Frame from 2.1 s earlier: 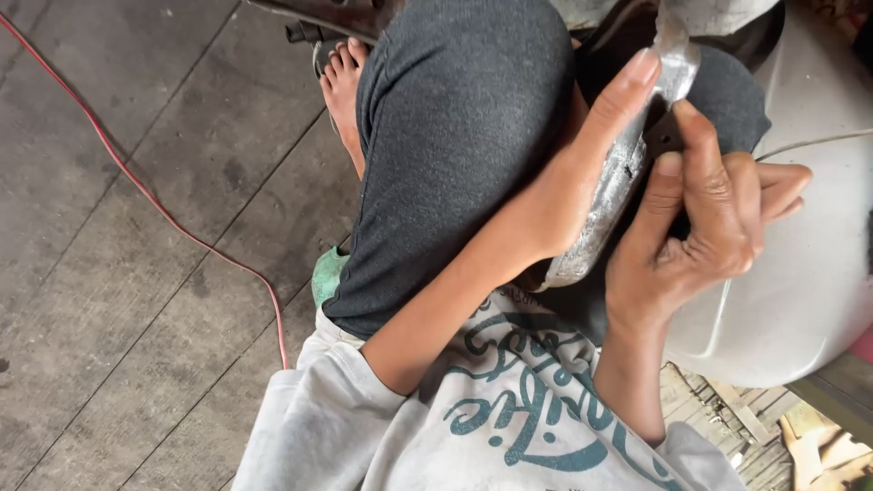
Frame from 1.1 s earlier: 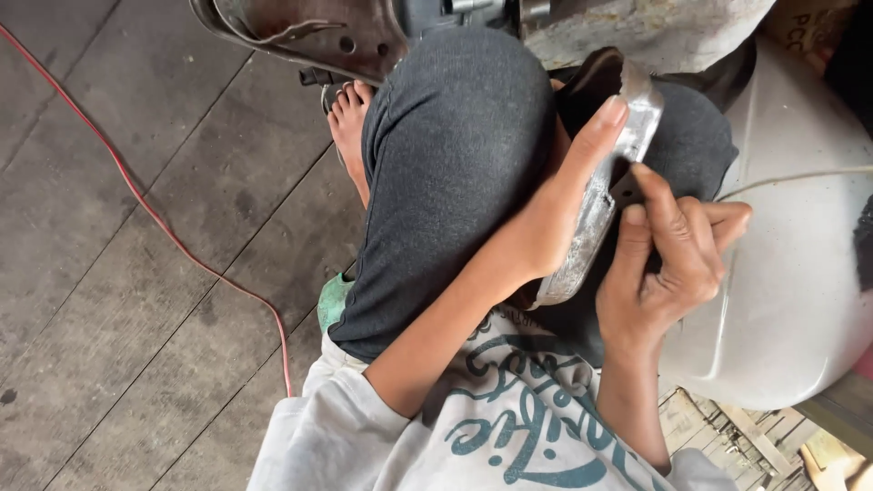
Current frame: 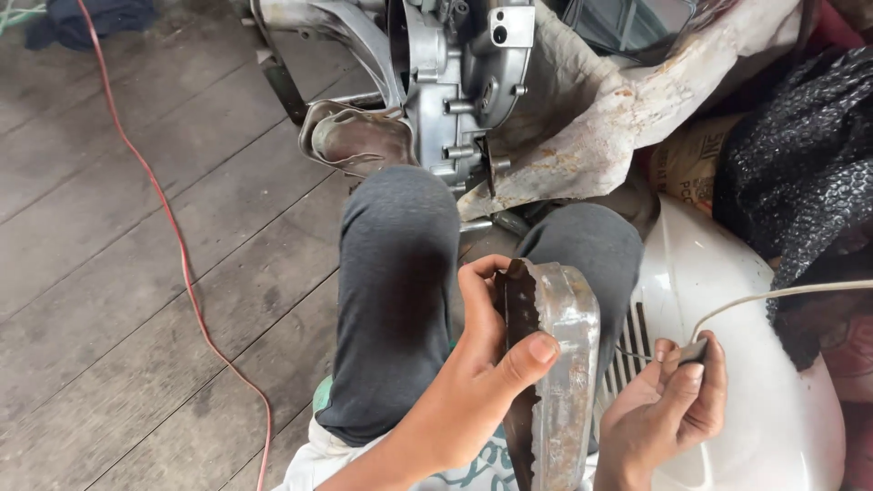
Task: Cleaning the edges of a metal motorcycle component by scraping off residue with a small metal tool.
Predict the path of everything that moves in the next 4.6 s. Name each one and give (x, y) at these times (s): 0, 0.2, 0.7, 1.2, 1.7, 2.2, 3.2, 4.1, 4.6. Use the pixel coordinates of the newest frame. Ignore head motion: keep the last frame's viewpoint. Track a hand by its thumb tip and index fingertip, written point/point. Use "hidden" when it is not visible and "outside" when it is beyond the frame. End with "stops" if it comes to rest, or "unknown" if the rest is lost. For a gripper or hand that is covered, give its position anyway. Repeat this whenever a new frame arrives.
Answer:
rusty metal cover: (557, 375) (560, 396) (545, 423) (415, 392) (402, 371) (400, 360) (445, 344) (442, 338) (438, 337)
thin metal scraper blade: (693, 352) (688, 352) (678, 428) (620, 385) (523, 387) (472, 338) (580, 348) (523, 323) (510, 308)
left hand: (546, 332)/(522, 267) (547, 347)/(529, 276) (504, 403)/(518, 302) (382, 353)/(390, 282) (382, 327)/(395, 275) (406, 318)/(400, 289) (447, 301)/(461, 242) (420, 332)/(442, 224) (476, 402)/(434, 271)
right hand: (694, 369)/(710, 341) (690, 368)/(704, 338) (688, 440)/(690, 415) (629, 401)/(627, 368) (525, 397)/(520, 371) (476, 348)/(474, 315) (594, 341)/(596, 326) (531, 313)/(548, 328) (518, 300)/(526, 307)

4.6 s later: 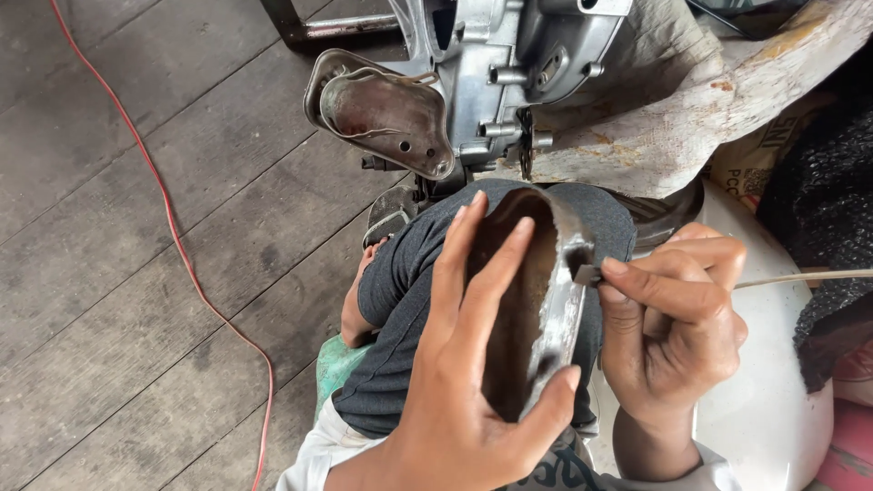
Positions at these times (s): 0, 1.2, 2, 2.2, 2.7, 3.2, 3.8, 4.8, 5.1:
rusty metal cover: (532, 307) (576, 291) (570, 274) (572, 272) (573, 273) (582, 275) (582, 276) (566, 273) (566, 273)
thin metal scraper blade: (591, 276) (634, 289) (629, 299) (631, 285) (640, 293) (636, 286) (625, 290) (628, 309) (625, 305)
left hand: (573, 380)/(531, 232) (618, 398)/(602, 235) (594, 387)/(602, 222) (592, 388)/(598, 220) (593, 384)/(604, 223) (600, 393)/(604, 228) (603, 382)/(603, 224) (608, 388)/(615, 224) (610, 390)/(619, 226)
right hand: (600, 267)/(613, 276) (634, 279)/(660, 297) (630, 287)/(652, 313) (634, 275)/(656, 297) (648, 282)/(665, 302) (639, 279)/(664, 302) (628, 282)/(647, 305) (631, 303)/(650, 321) (628, 302)/(645, 316)

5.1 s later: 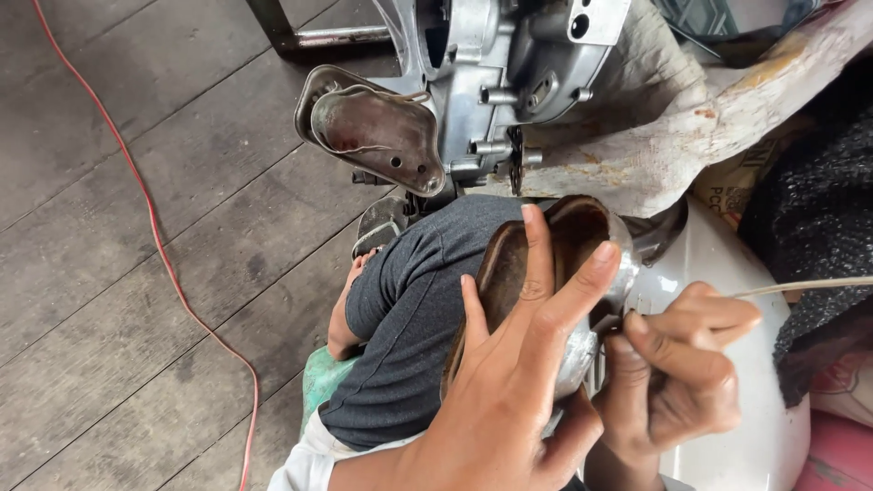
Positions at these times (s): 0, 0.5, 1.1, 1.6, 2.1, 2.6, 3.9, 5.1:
rusty metal cover: (552, 297) (554, 300) (556, 298) (558, 299) (556, 305) (556, 294) (563, 282) (564, 290)
thin metal scraper blade: (611, 326) (629, 303) (617, 313) (621, 305) (597, 333) (597, 327) (612, 308) (601, 323)
left hand: (594, 414)/(604, 255) (599, 421)/(609, 260) (591, 418)/(606, 252) (594, 419)/(612, 253) (593, 421)/(605, 257) (592, 417)/(605, 252) (593, 396)/(612, 249) (594, 405)/(612, 252)
right hand: (614, 323)/(630, 338) (642, 306)/(659, 320) (626, 313)/(641, 327) (635, 306)/(642, 321) (608, 331)/(621, 350) (602, 329)/(620, 350) (624, 308)/(640, 325) (608, 325)/(623, 340)

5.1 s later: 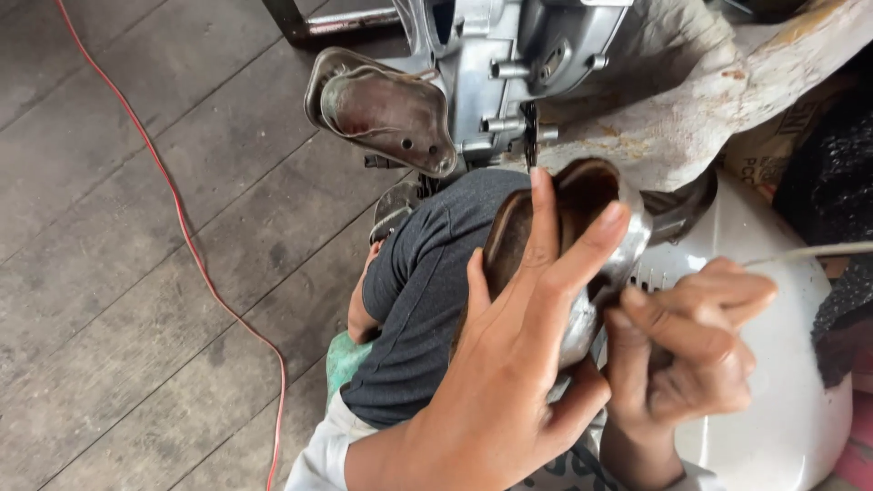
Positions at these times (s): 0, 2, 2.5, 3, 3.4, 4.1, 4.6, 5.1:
rusty metal cover: (563, 266) (592, 295) (587, 298) (587, 294) (589, 302) (574, 289) (568, 292) (577, 284)
thin metal scraper blade: (608, 300) hidden hidden hidden (695, 351) (700, 348) (716, 320) (692, 346)
left hand: (600, 386)/(610, 222) (599, 401)/(641, 260) (600, 397)/(633, 261) (597, 399)/(631, 257) (606, 412)/(629, 264) (614, 356)/(610, 280) (612, 372)/(605, 277) (592, 387)/(615, 259)

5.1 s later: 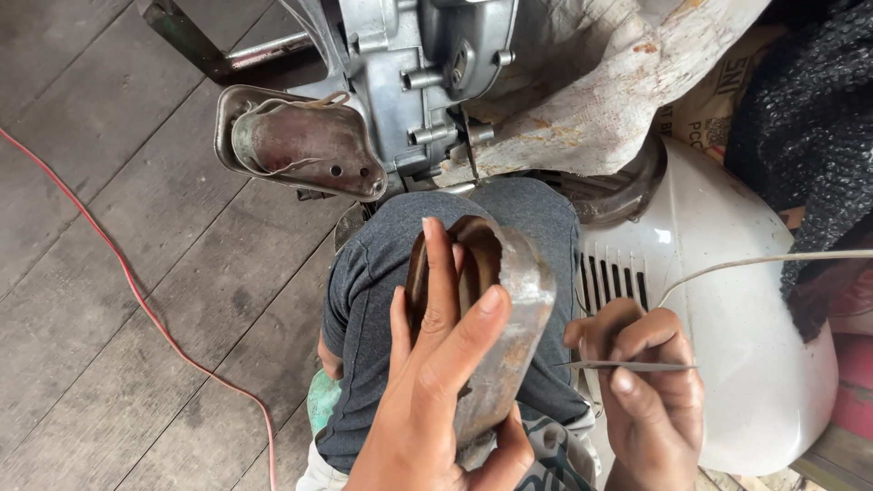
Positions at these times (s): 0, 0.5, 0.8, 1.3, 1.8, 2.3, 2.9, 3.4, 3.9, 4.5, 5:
rusty metal cover: (484, 325) (482, 326) (476, 321) (485, 304) (488, 289) (490, 284) (492, 275) (493, 275) (484, 277) (488, 285) (486, 292)
thin metal scraper blade: (628, 366) (633, 347) (640, 376) (660, 363) (613, 289) (611, 291) (598, 293) (604, 289) (583, 311) (585, 301) (602, 285)
left hand: (520, 428)/(503, 303) (514, 425)/(499, 301) (512, 424)/(489, 305) (520, 418)/(499, 291) (530, 415)/(504, 278) (530, 395)/(512, 270) (540, 405)/(503, 258) (539, 406)/(497, 255) (531, 391)/(486, 253) (532, 385)/(489, 252) (530, 393)/(489, 247)
right hand: (618, 374)/(619, 356) (620, 376)/(636, 315) (633, 424)/(649, 358) (681, 359)/(660, 350) (610, 301)/(614, 277) (621, 292)/(612, 277) (609, 295)/(600, 286) (612, 286)/(603, 274) (584, 307)/(587, 282) (580, 300)/(595, 275) (587, 280)/(608, 261)

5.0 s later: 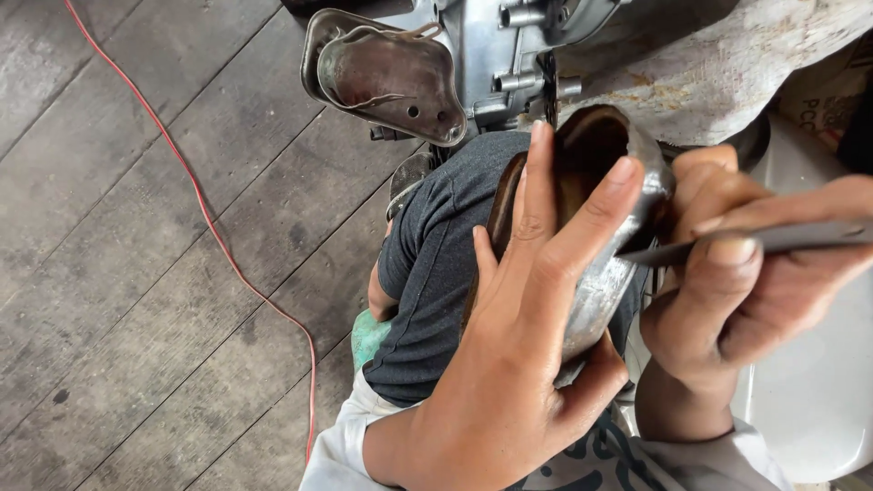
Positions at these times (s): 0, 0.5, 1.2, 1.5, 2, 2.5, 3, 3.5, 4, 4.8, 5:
rusty metal cover: (589, 239) (591, 240) (590, 248) (595, 257) (594, 266) (598, 262) (596, 250) (600, 257) (602, 248) (608, 259) (609, 262)
thin metal scraper blade: (747, 241) (751, 264) (758, 252) (774, 248) (758, 271) (769, 224) (731, 262) (763, 258) (780, 224) (747, 242) (741, 261)
left hand: (614, 355)/(619, 181) (629, 351)/(619, 176) (632, 355)/(623, 172) (632, 364)/(635, 175) (625, 369)/(634, 184) (621, 371)/(633, 182) (631, 360)/(630, 183) (623, 361)/(639, 184) (627, 358)/(644, 181) (631, 364)/(649, 180) (625, 366)/(653, 189)
right hand: (727, 234)/(761, 214) (716, 257)/(743, 247) (709, 247)/(736, 232) (731, 242)/(755, 228) (720, 245)/(743, 235) (726, 218)/(748, 212) (704, 245)/(721, 234) (733, 232)/(752, 216) (736, 217)/(757, 205) (707, 227)/(724, 221) (703, 236)/(722, 229)

